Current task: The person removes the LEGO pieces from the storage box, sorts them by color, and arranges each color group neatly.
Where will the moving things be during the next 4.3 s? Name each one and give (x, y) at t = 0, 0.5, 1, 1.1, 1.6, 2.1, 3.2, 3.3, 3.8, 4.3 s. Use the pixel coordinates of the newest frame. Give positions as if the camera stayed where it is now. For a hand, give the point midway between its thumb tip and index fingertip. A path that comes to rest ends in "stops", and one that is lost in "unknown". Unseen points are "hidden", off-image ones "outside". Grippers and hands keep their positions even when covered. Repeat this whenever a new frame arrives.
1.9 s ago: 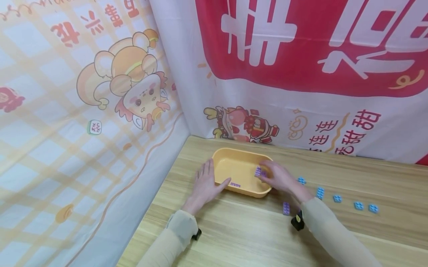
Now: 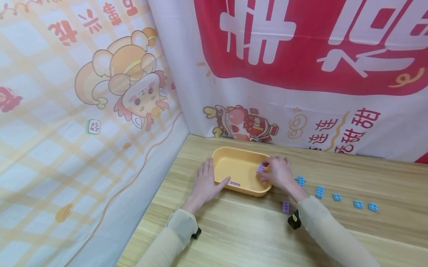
purple LEGO brick: (261, 168) (266, 169) (275, 171) (280, 172) (300, 182) (326, 203) (343, 221) (344, 223) stops
right hand: (257, 169) (262, 170) (270, 171) (275, 173) (295, 183) (321, 204) (336, 223) (337, 224) (338, 226) (335, 222)

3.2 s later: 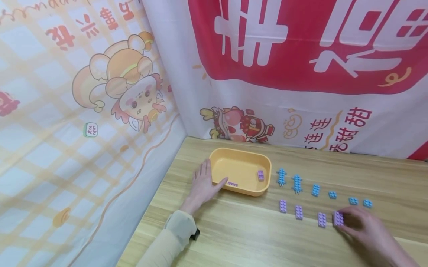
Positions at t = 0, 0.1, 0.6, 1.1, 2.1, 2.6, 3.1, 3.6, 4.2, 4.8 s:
right hand: (332, 220) (333, 222) (334, 224) (331, 219) (311, 187) (290, 175) (268, 169) (259, 169) (254, 173) (255, 176)

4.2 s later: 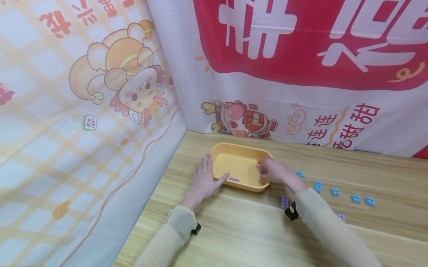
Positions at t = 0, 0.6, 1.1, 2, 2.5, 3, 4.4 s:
purple LEGO brick: (263, 171) (262, 170) (262, 169) (270, 168) (275, 169) (284, 171) (354, 215)
right hand: (256, 170) (257, 172) (254, 170) (265, 167) (271, 168) (279, 169) (346, 213)

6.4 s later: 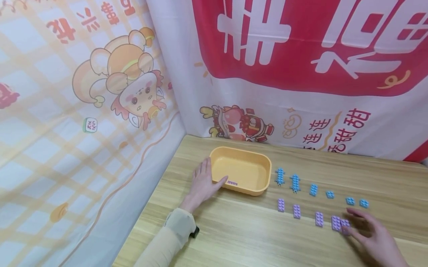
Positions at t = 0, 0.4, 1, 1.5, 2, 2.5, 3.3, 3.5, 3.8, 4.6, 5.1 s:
purple LEGO brick: (232, 182) (232, 182) (232, 182) (232, 182) (232, 182) (232, 182) (232, 182) (232, 182) (232, 182) (232, 183) (238, 169)
right hand: (339, 216) (334, 195) (293, 168) (270, 163) (254, 167) (243, 178) (238, 182) (238, 182) (236, 184) (229, 184) (235, 171)

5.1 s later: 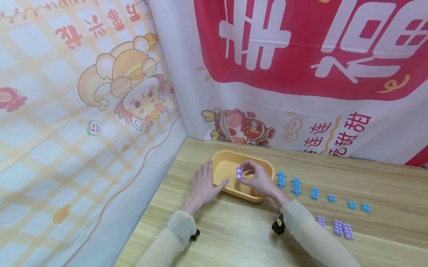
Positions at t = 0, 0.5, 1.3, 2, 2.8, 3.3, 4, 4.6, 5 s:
purple LEGO brick: (239, 172) (238, 176) (241, 175) (242, 176) (249, 177) (253, 178) (258, 181) (266, 185) (270, 186)
right hand: (236, 174) (234, 176) (236, 176) (236, 177) (243, 178) (247, 179) (252, 181) (260, 184) (264, 186)

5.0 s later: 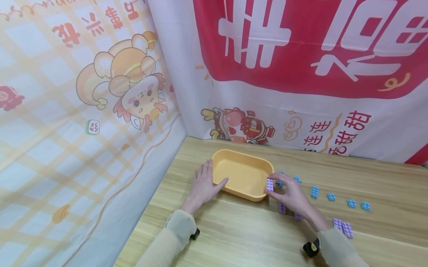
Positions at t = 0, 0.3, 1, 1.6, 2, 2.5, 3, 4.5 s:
purple LEGO brick: (270, 185) (275, 186) (304, 194) (321, 203) (343, 214) (370, 227) (372, 233) (368, 232)
right hand: (264, 185) (269, 186) (297, 193) (314, 202) (334, 210) (359, 222) (360, 226) (361, 219)

